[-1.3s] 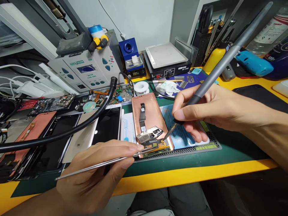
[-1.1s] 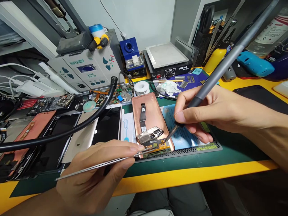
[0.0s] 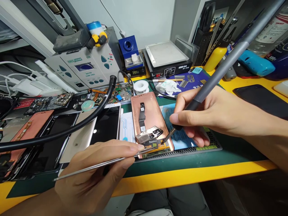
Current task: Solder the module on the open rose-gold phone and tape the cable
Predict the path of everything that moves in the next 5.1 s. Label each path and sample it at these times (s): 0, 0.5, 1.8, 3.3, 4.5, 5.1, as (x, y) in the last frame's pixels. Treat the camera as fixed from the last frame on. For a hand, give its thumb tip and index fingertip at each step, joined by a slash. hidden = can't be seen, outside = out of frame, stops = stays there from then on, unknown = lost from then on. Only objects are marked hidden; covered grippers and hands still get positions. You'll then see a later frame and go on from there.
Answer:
grey soldering iron: (213, 81) (213, 82) (220, 96) (221, 100) (223, 98) (224, 100)
long metal tweezers: (107, 163) (107, 163) (106, 165) (105, 169) stops
right hand: (166, 130)/(183, 125) (168, 129)/(182, 126) (157, 110)/(169, 111) (174, 135)/(184, 134) (175, 137)/(181, 135) (175, 137)/(182, 137)

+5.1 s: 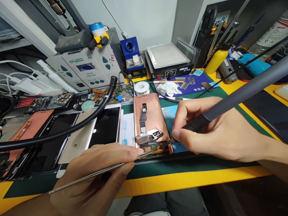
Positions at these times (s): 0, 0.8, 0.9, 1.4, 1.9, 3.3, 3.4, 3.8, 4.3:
left hand: (120, 159)/(139, 156) (124, 164)/(141, 156) (133, 178)/(141, 160) (121, 164)/(140, 154) (122, 166)/(140, 157) (123, 162)/(143, 161) (124, 161)/(144, 160) (122, 161)/(142, 161) (122, 162)/(142, 162)
right hand: (175, 140)/(182, 141) (176, 139)/(185, 141) (176, 138)/(182, 139) (175, 139)/(185, 141) (174, 141)/(184, 140) (173, 140)/(185, 135) stops

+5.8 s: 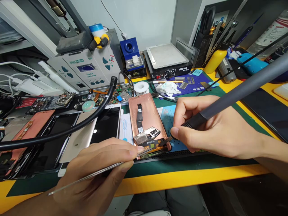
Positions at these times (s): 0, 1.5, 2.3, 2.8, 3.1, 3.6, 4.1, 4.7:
grey soldering iron: (224, 102) (223, 104) (223, 104) (223, 104) (223, 105) (224, 100) (222, 98) (222, 96)
right hand: (172, 138)/(182, 136) (173, 142)/(183, 137) (173, 141)/(183, 136) (173, 140)/(183, 137) (174, 138)/(182, 137) (175, 139)/(185, 135) (173, 137)/(184, 132) (169, 135)/(184, 127)

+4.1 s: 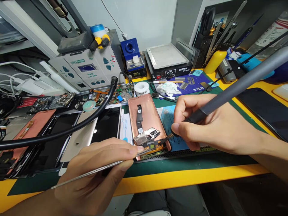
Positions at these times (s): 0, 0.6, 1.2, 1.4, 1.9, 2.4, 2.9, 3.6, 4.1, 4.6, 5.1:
right hand: (174, 136)/(184, 131) (170, 134)/(184, 126) (160, 116)/(174, 117) (161, 115)/(175, 117) (162, 112)/(175, 117) (161, 114)/(173, 117) (162, 112)/(175, 118) (162, 113)/(175, 118) (163, 113)/(172, 116) (162, 113)/(174, 117) (161, 116)/(173, 117)

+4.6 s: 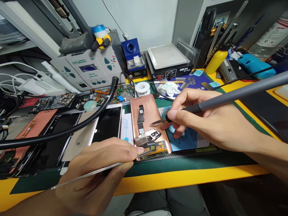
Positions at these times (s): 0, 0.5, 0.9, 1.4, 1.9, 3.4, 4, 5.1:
right hand: (163, 114)/(175, 117) (162, 117)/(174, 117) (163, 117)/(175, 118) (163, 118)/(175, 118) (162, 115)/(174, 118) (171, 143)/(184, 137) (171, 139)/(184, 137) (171, 142)/(184, 138)

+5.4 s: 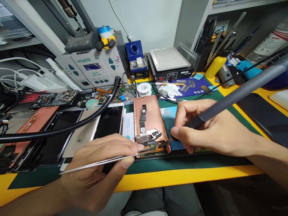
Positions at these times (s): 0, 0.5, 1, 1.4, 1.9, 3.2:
right hand: (172, 141)/(183, 137) (172, 140)/(182, 136) (173, 142)/(183, 137) (172, 142)/(183, 138) (173, 140)/(182, 137) (170, 132)/(187, 128)

